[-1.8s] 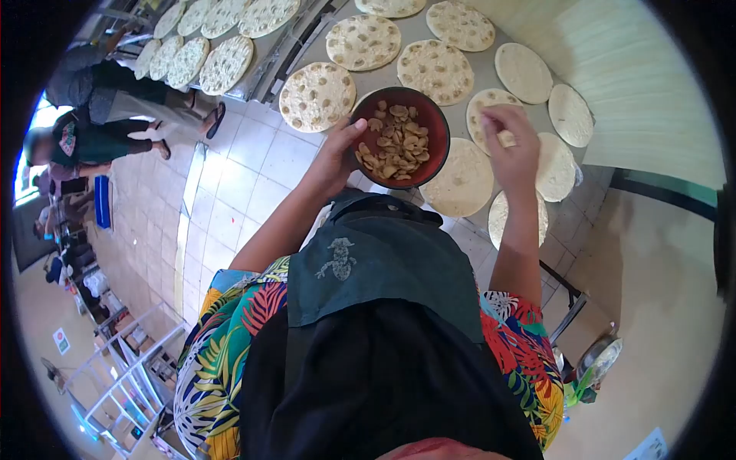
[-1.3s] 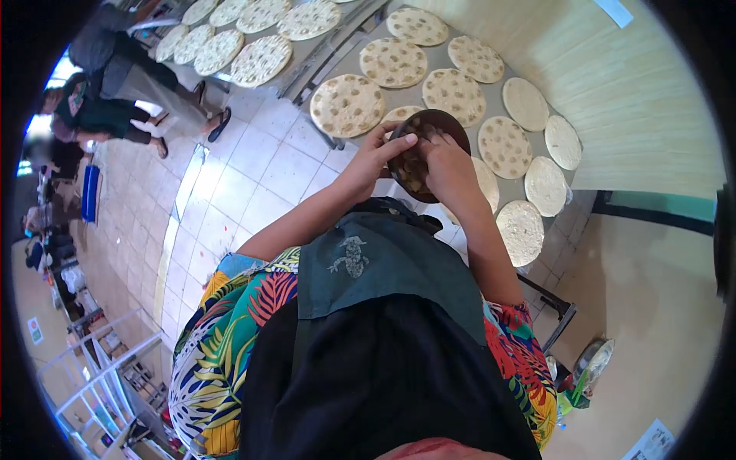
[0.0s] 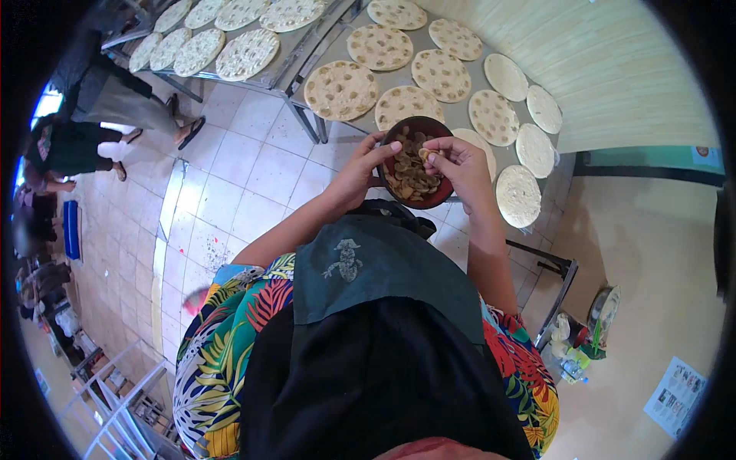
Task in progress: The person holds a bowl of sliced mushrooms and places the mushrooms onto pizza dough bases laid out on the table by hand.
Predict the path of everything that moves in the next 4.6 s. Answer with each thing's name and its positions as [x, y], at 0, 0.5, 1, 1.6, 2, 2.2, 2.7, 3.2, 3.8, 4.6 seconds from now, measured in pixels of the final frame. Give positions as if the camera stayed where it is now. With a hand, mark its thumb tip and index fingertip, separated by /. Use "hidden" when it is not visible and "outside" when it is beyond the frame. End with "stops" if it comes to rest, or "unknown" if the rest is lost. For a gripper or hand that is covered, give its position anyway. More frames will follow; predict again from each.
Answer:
red and black bowl of sliced mushrooms: [416, 162] [411, 161] [438, 144] [420, 145] [412, 152] [412, 152] [421, 151] [415, 159] [414, 165] [430, 158]
left hand: [398, 145]/[395, 137] [393, 141]/[391, 133] [418, 130]/[412, 125] [396, 139]/[399, 137] [390, 147]/[388, 147] [390, 148]/[388, 147] [397, 145]/[396, 144] [388, 156]/[392, 160] [389, 165]/[389, 163] [405, 153]/[402, 155]
right hand: [430, 156]/[424, 148] [422, 148]/[418, 140] [455, 131]/[451, 125] [503, 140]/[502, 137] [478, 134]/[478, 134] [483, 136]/[486, 135] [492, 147]/[488, 143] [458, 178]/[456, 179] [479, 153]/[474, 147] [483, 122]/[480, 119]

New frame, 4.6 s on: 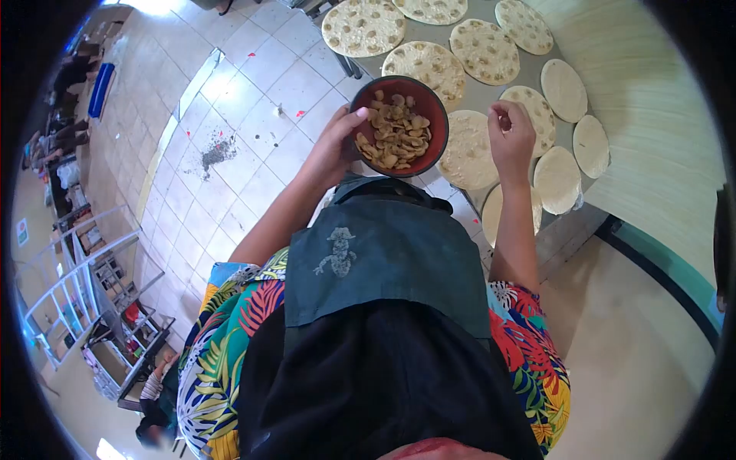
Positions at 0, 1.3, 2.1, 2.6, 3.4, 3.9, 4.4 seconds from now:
red and black bowl of sliced mushrooms: [398, 127] [405, 129] [385, 133] [386, 134] [428, 134] [408, 122] [377, 118]
left hand: [362, 109]/[371, 111] [379, 118]/[378, 118] [355, 125]/[359, 122] [355, 124]/[359, 118] [405, 116]/[403, 110] [377, 107]/[384, 108] [339, 105]/[354, 111]
right hand: [493, 113]/[491, 108] [471, 158]/[472, 156] [478, 139]/[476, 134] [465, 127]/[464, 126] [411, 129]/[410, 116] [462, 120]/[461, 110] [441, 142]/[440, 137]

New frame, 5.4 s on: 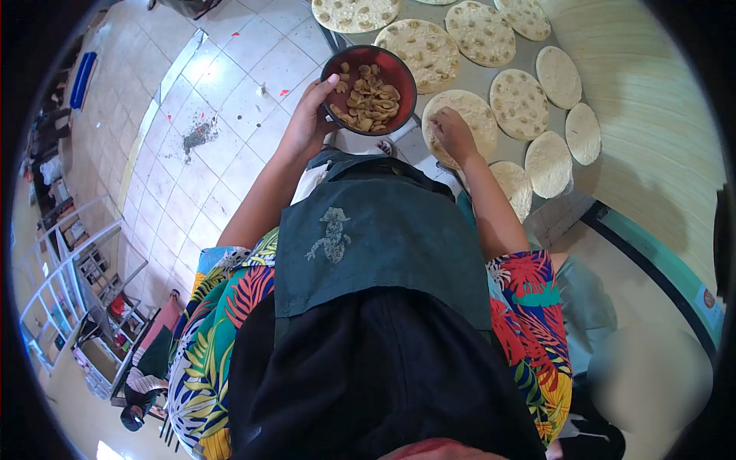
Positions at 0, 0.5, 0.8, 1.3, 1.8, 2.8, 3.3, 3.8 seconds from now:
red and black bowl of sliced mushrooms: [368, 91] [369, 90] [373, 90] [369, 76] [350, 42] [348, 4] outside outside
left hand: [331, 76]/[343, 80] [332, 75]/[343, 81] [338, 73]/[347, 81] [332, 55]/[344, 63] [313, 13]/[334, 21] outside outside outside
right hand: [434, 125]/[432, 121] [482, 138]/[478, 133] [476, 143]/[475, 138] [478, 145]/[479, 143] [436, 97]/[436, 97] outside outside outside

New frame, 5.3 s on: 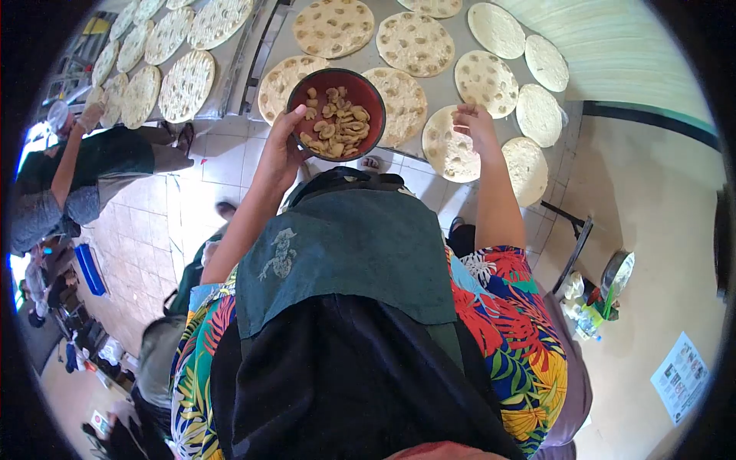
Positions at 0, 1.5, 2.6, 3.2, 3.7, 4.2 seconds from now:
red and black bowl of sliced mushrooms: [337, 115] [358, 132] [367, 136] [371, 134] [398, 131] [416, 132]
left hand: [298, 107]/[306, 109] [321, 128]/[325, 117] [338, 132]/[334, 121] [335, 127]/[338, 115] [379, 120]/[371, 110] [399, 118]/[389, 109]
right hand: [458, 116]/[458, 109] [433, 91]/[433, 83] [460, 110]/[458, 106] [447, 92]/[447, 84] [399, 123]/[390, 116] [453, 119]/[445, 105]

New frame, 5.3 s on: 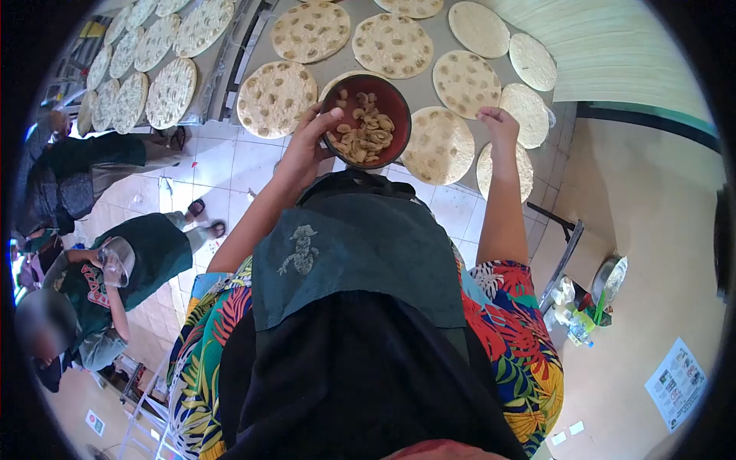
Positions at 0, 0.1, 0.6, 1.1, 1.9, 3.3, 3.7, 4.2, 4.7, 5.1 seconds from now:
red and black bowl of sliced mushrooms: [366, 121] [363, 122] [360, 128] [370, 131] [381, 143] [382, 146] [377, 141] [368, 142] stops
left hand: [336, 112]/[334, 104] [334, 113]/[332, 107] [330, 118]/[328, 108] [352, 118]/[343, 109] [357, 130]/[353, 120] [366, 134]/[359, 123] [357, 130]/[350, 121] [348, 132]/[343, 121] [353, 137]/[346, 121] [352, 140]/[342, 121]
right hand: [480, 115]/[482, 109] [476, 119]/[477, 115] [469, 129]/[470, 128] [374, 108]/[381, 100] [482, 144]/[481, 142] [391, 130]/[392, 124] [470, 163]/[472, 162] [461, 159]/[464, 160] [395, 146]/[394, 136] [394, 141]/[390, 130]

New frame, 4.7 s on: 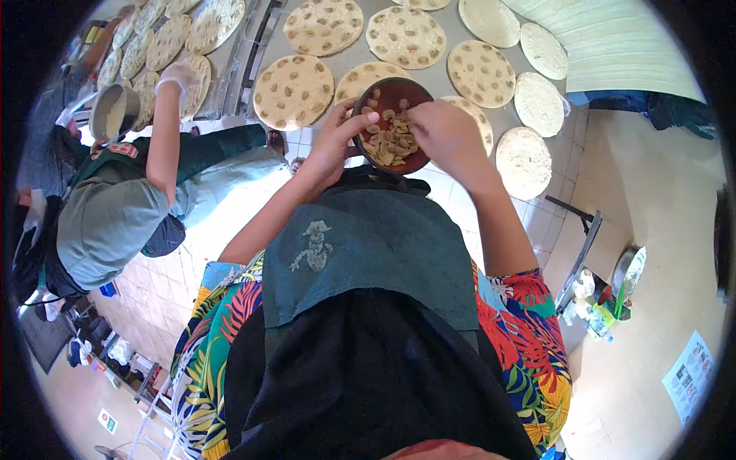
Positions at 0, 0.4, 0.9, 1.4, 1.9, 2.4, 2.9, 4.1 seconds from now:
red and black bowl of sliced mushrooms: [393, 125] [390, 127] [386, 123] [395, 126] [398, 122] [425, 125] [419, 120] [423, 125]
left hand: [375, 115]/[366, 103] [374, 118]/[362, 104] [364, 119]/[358, 102] [365, 117]/[370, 103] [374, 113]/[376, 101] [405, 112]/[403, 100] [396, 105]/[397, 100] [405, 116]/[394, 96]
right hand: [417, 123]/[415, 115] [415, 120]/[411, 110] [415, 143]/[403, 125] [416, 107]/[408, 97] [410, 124]/[403, 117] [452, 125]/[447, 115] [503, 133]/[502, 124] [450, 138]/[450, 133]

